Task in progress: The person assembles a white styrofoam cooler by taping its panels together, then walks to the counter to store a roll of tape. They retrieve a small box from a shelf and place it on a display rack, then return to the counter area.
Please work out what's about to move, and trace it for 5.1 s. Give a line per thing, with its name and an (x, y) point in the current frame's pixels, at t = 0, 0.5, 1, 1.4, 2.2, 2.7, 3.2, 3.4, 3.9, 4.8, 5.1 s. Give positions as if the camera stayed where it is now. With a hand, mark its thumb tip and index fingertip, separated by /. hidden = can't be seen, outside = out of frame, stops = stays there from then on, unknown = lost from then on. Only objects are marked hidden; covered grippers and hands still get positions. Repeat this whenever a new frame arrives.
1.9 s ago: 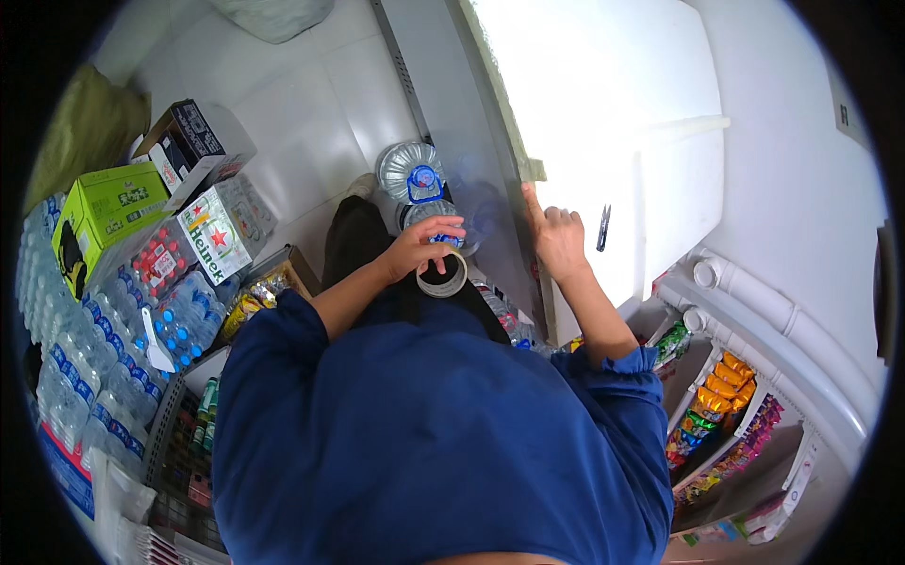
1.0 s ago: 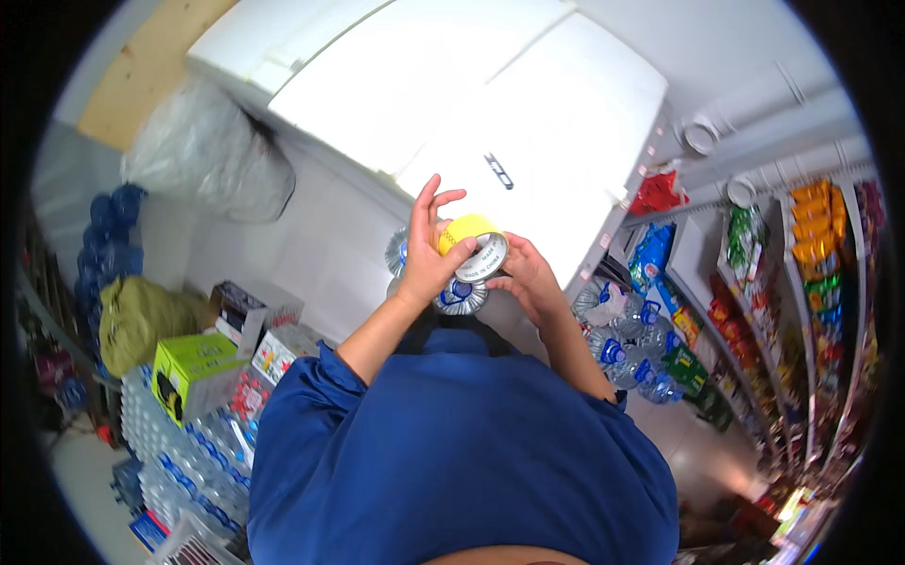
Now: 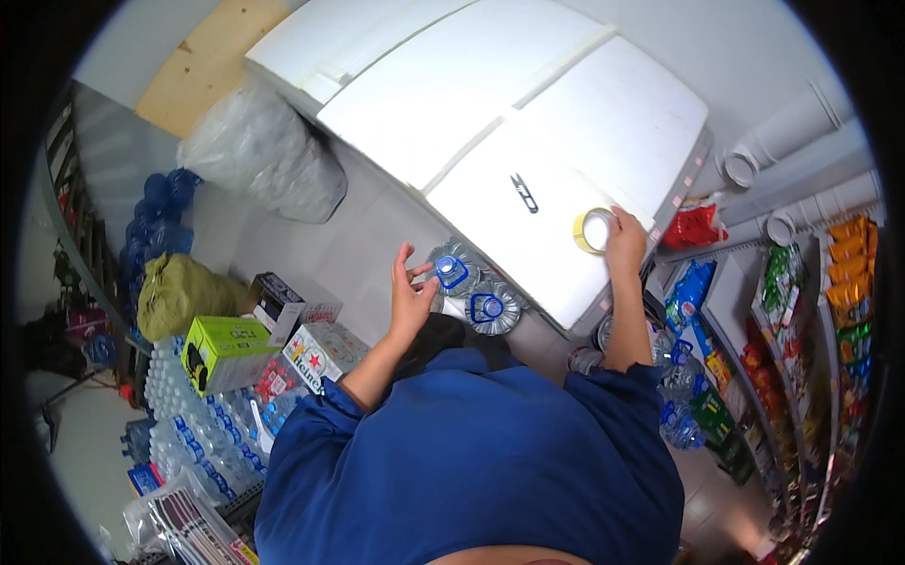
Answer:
small black thread snips: (525, 194) (520, 186) (484, 220) (443, 217) (418, 209) (411, 207) (407, 203) (404, 203) (440, 203) (429, 185) (429, 185)
left hand: (435, 280)/(405, 244) (403, 207)/(406, 167) (429, 202)/(447, 186) (431, 194)/(448, 184) (431, 194)/(438, 195) (431, 197)/(437, 194) (430, 198)/(437, 194) (429, 197)/(437, 193) (425, 198)/(450, 178) (427, 201)/(452, 173) (426, 200)/(452, 170)
right hand: (613, 221)/(616, 209) (518, 196)/(529, 191) (500, 222)/(502, 223) (457, 226)/(464, 218) (446, 219)/(452, 208) (445, 219)/(450, 209) (445, 216)/(448, 208) (446, 215)/(449, 209) (477, 219)/(489, 207) (438, 202)/(441, 203) (444, 196)/(448, 197)

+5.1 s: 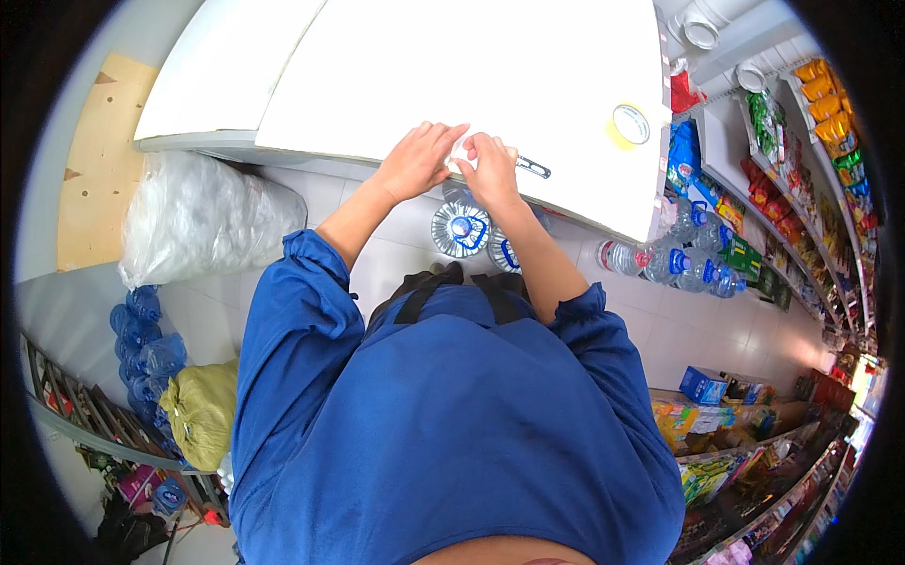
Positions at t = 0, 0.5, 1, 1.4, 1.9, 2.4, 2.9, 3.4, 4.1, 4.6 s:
small black thread snips: (532, 167) (532, 167) (532, 167) (532, 167) (475, 137) (508, 145) (478, 222) (359, 205) (390, 164) (403, 160)
left hand: (445, 169)/(468, 124) (445, 171)/(469, 124) (447, 171)/(467, 120) (448, 170)/(460, 115) (420, 172)/(421, 135) (415, 171)/(421, 143) (420, 176)/(430, 159) (417, 155)/(431, 151) (452, 163)/(460, 165) (453, 168)/(457, 164)
right hand: (460, 157)/(466, 155) (452, 156)/(464, 152) (452, 176)/(465, 163) (461, 170)/(468, 155) (535, 141)/(530, 125) (543, 156)/(544, 148) (507, 236)/(510, 230) (408, 202)/(401, 197) (412, 170)/(427, 188) (416, 165)/(428, 186)

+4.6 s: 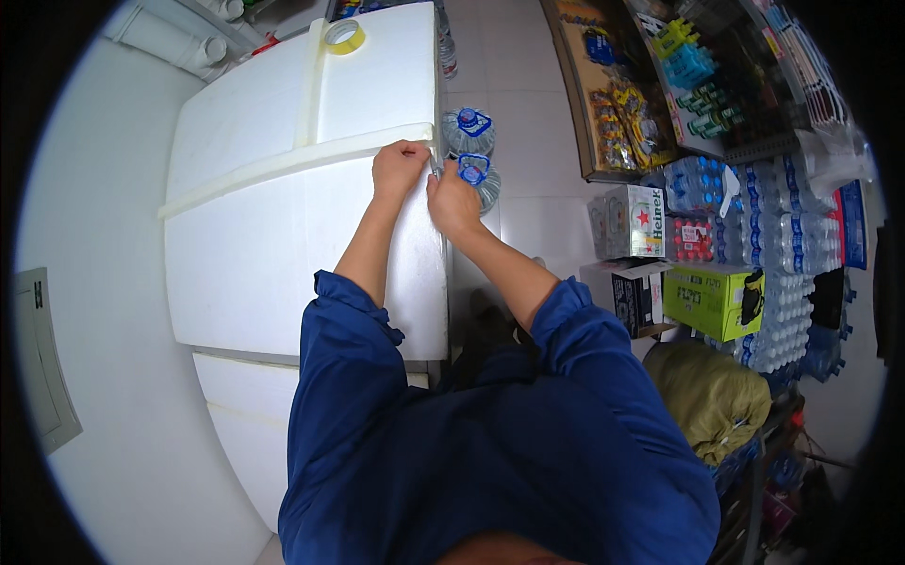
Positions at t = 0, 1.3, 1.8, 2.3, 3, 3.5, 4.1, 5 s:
small black thread snips: (436, 165) (433, 158) (408, 206) (408, 232) stops
left hand: (426, 149)/(421, 152) (431, 145)/(425, 155) (425, 150)/(421, 148) (425, 152)/(420, 149) (426, 152)/(421, 150) (423, 151)/(419, 151) (422, 150)/(415, 153) (422, 187)/(401, 160)
right hand: (433, 180)/(449, 168) (426, 165)/(443, 165) (400, 226)/(410, 211) (441, 196)/(440, 189) (433, 181)/(435, 154) (440, 177)/(441, 161) (431, 151)/(433, 127) (427, 154)/(437, 125)

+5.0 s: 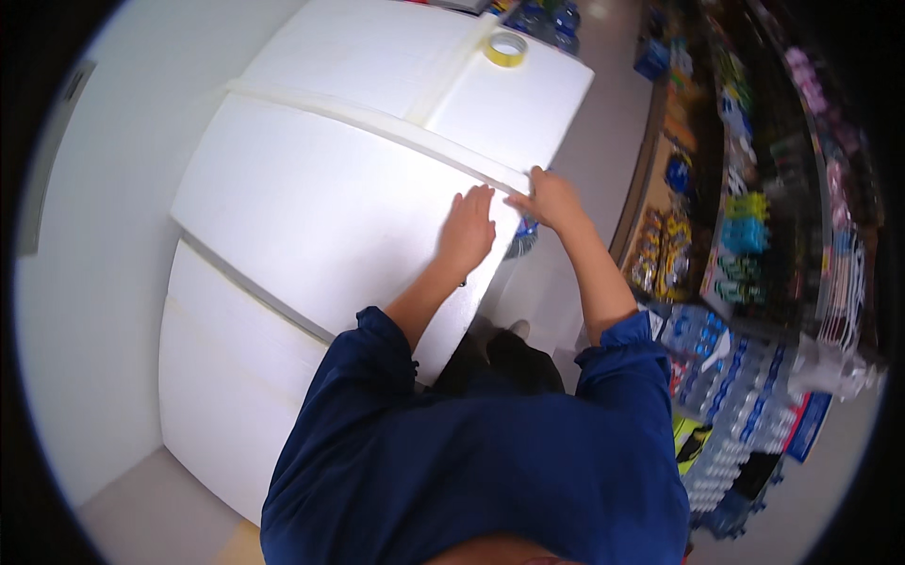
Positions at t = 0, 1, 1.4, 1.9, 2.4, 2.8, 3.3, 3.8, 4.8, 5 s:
large white foam lid with long taped ridge: (385, 138) (372, 151) (377, 147) (391, 133) (402, 172) (367, 198) (345, 169) (347, 180) (326, 191) (323, 189)
left hand: (492, 225)/(490, 191) (384, 341)/(350, 351) (376, 327)/(368, 330) (457, 310)/(450, 312) (446, 361)/(437, 347) (526, 359)/(499, 363) (558, 220)/(543, 240) (515, 178)/(511, 206) (512, 161)/(482, 185) (511, 163)/(481, 186)
right hand: (512, 199)/(533, 179) (477, 167)/(483, 150) (509, 166)/(514, 149) (543, 115)/(540, 96) (573, 143)/(568, 123) (532, 101)/(517, 81) (469, 38)/(454, 27) (414, 36)/(396, 30) (404, 41)/(385, 36) (405, 42)/(386, 36)

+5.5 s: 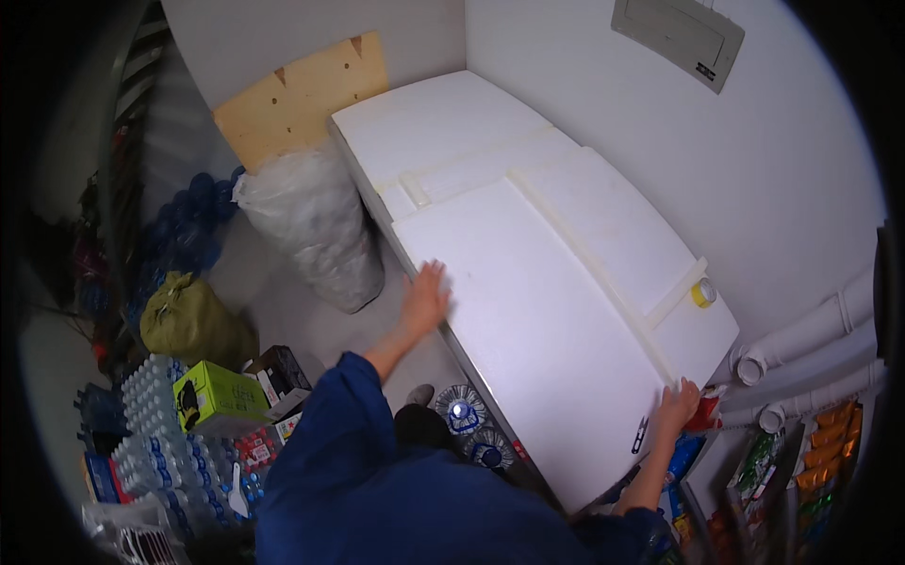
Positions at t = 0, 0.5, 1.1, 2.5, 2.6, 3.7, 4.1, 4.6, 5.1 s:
large white foam lid with long taped ridge: (580, 290) (596, 322) (596, 322) (596, 322) (596, 322) (572, 299) (581, 306) (582, 309) (580, 318)
left hand: (449, 295)/(442, 268) (423, 212)/(422, 198) (420, 217)/(422, 201) (483, 259)/(501, 240) (483, 258)/(500, 237) (426, 239)/(409, 216) (418, 242)/(404, 220) (449, 233)/(441, 203) (576, 265)/(595, 235)
right hand: (669, 393)/(685, 379) (601, 429)/(606, 427) (529, 369)/(532, 362) (513, 361)/(539, 358) (536, 393)/(562, 396) (606, 475)/(625, 485) (603, 481)/(621, 494) (600, 484)/(618, 495) (609, 466)/(633, 481)

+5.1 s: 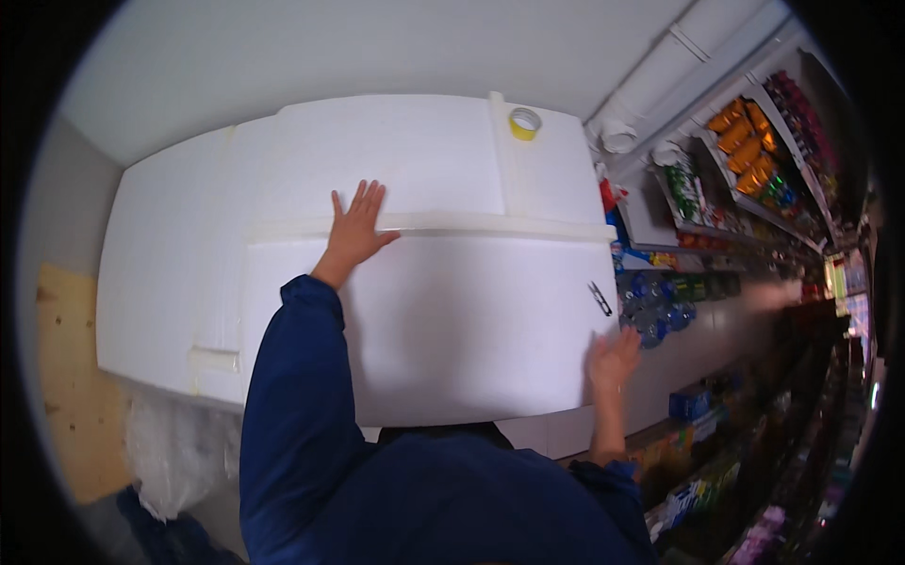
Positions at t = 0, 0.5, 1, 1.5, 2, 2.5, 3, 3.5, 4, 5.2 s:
yellow tape roll: (525, 124) (525, 124) (525, 124) (525, 124) (530, 126) (548, 168) (504, 349) (506, 413) (485, 436) (472, 438)
small black thread snips: (600, 298) (600, 298) (600, 298) (600, 298) (600, 298) (600, 298) (600, 298) (600, 298) (600, 298) (589, 367)
large white foam lid with long taped ridge: (431, 240) (432, 247) (434, 243) (415, 251) stops
left hand: (396, 234)/(382, 188) (392, 239)/(379, 210) (395, 241)/(380, 218) (399, 242)/(383, 222) (398, 244)/(381, 224) (403, 243)/(388, 221) (452, 278)/(424, 225) (504, 412)/(496, 403) (499, 432)/(483, 420) (479, 445)/(474, 429)
right hand: (598, 336)/(626, 326) (467, 235)/(483, 205) (578, 234)/(594, 218) (587, 228)/(606, 221) (541, 144)/(542, 127) (561, 194)/(564, 188) (515, 364)/(513, 361) (507, 428)/(503, 419) (593, 404)/(592, 400) (590, 372)/(582, 373)

